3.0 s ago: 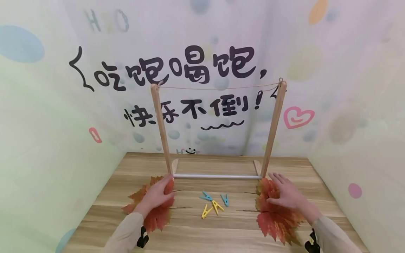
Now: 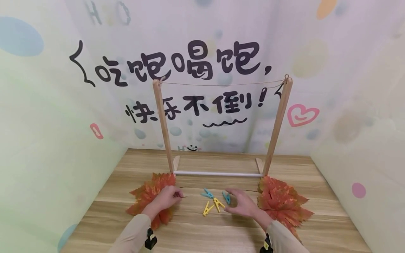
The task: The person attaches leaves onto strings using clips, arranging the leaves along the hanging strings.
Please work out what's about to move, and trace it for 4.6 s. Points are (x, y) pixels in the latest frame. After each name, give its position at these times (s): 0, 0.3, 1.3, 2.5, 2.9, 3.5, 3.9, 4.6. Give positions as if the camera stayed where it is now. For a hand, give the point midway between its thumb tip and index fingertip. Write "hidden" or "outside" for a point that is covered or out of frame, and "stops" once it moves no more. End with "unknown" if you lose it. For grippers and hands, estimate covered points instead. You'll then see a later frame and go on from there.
red-orange maple leaf: (151, 209) (155, 210) (160, 204) (169, 180) (174, 171) (178, 154) (178, 145) (180, 127)
blue clothespin: (227, 198) (227, 198) (227, 196) (228, 185) (226, 183) (223, 173) (224, 167) (223, 162)
left hand: (182, 198) (181, 192) (181, 186) (181, 158) (183, 148) (182, 130) (181, 119) (180, 96)
right hand: (224, 198) (224, 197) (225, 195) (224, 184) (223, 182) (223, 171) (224, 165) (223, 160)

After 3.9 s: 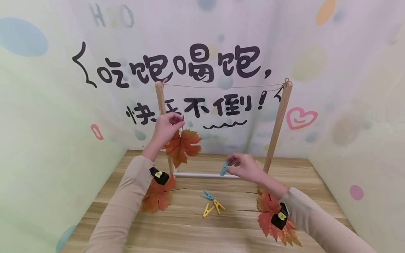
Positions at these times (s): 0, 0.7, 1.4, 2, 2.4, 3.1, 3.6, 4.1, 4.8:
red-orange maple leaf: (182, 145) (184, 128) (182, 128) (183, 128) (184, 128) (185, 126) stops
blue clothespin: (225, 168) (224, 163) (223, 142) (210, 115) (205, 102) (199, 83) (189, 84) (187, 82) (184, 84)
left hand: (183, 120) (181, 97) stops
right hand: (225, 166) (224, 161) (225, 138) (212, 111) (208, 100) (202, 82) (194, 81) (192, 80) (188, 81)

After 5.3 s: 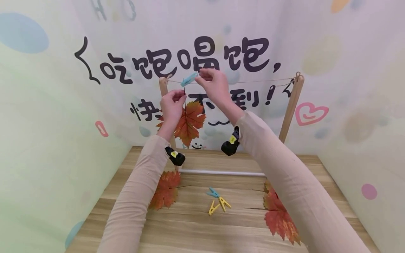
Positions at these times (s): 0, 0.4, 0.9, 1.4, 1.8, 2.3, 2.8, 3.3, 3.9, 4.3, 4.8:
left hand: (185, 93) (185, 93) (184, 94) (183, 98) (192, 115) (191, 138) (190, 156) (188, 169) (190, 180) (191, 185) (190, 187)
right hand: (196, 75) (204, 81) (216, 94) (227, 107) (236, 123) (241, 146) (236, 167) (227, 185) (223, 196) (222, 200) (223, 203)

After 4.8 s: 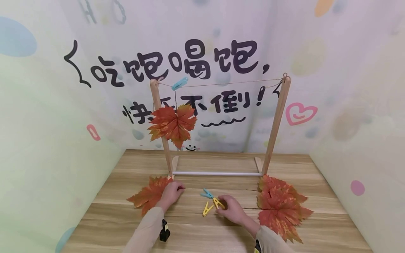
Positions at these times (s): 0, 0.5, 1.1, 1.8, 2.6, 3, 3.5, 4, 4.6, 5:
red-orange maple leaf: (150, 195) (156, 202) (167, 209) (168, 208) (177, 190) (186, 179) (194, 167) (195, 162) (201, 146) (205, 141)
yellow clothespin: (218, 204) (218, 204) (219, 204) (221, 202) (228, 183) (229, 172) (228, 160) (229, 148) (232, 126) (230, 121)
left hand: (184, 189) (185, 187) (185, 185) (183, 176) (189, 159) (197, 147) (199, 135) (201, 130) (203, 118) (207, 112)
right hand: (216, 204) (216, 206) (219, 208) (222, 204) (230, 183) (230, 173) (232, 160) (234, 149) (238, 127) (236, 120)

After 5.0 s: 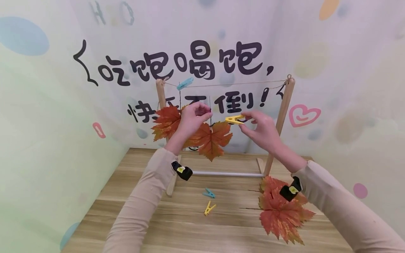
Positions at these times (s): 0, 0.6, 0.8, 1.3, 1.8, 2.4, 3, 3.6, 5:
red-orange maple leaf: (211, 138) (212, 128) (212, 127) (212, 129) (208, 131) (209, 129) (209, 127) (208, 126) (203, 127)
yellow clothespin: (235, 120) (234, 111) (234, 109) (231, 104) (224, 94) (221, 85) (215, 83) (212, 84) (212, 85)
left hand: (211, 112) (212, 96) (212, 93) (210, 96) (206, 97) (207, 96) (207, 96) (206, 97) (201, 98)
right hand: (240, 120) (240, 111) (240, 110) (236, 103) (228, 93) (225, 84) (220, 81) (215, 82) (227, 91)

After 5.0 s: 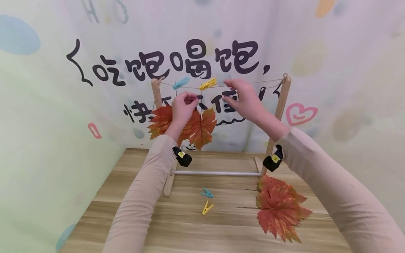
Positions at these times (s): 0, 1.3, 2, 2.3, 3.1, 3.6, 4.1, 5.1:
large red maple leaf: (280, 214) (280, 214) (280, 214) (280, 214) (280, 214) (280, 214) (283, 214) (279, 227)
left hand: (197, 97) (197, 134) (198, 156) (197, 164) (201, 181) (204, 190) (205, 197) (206, 200)
right hand: (223, 90) (243, 151) (248, 174) (249, 182) (248, 202) (246, 205) (245, 209) (245, 206)

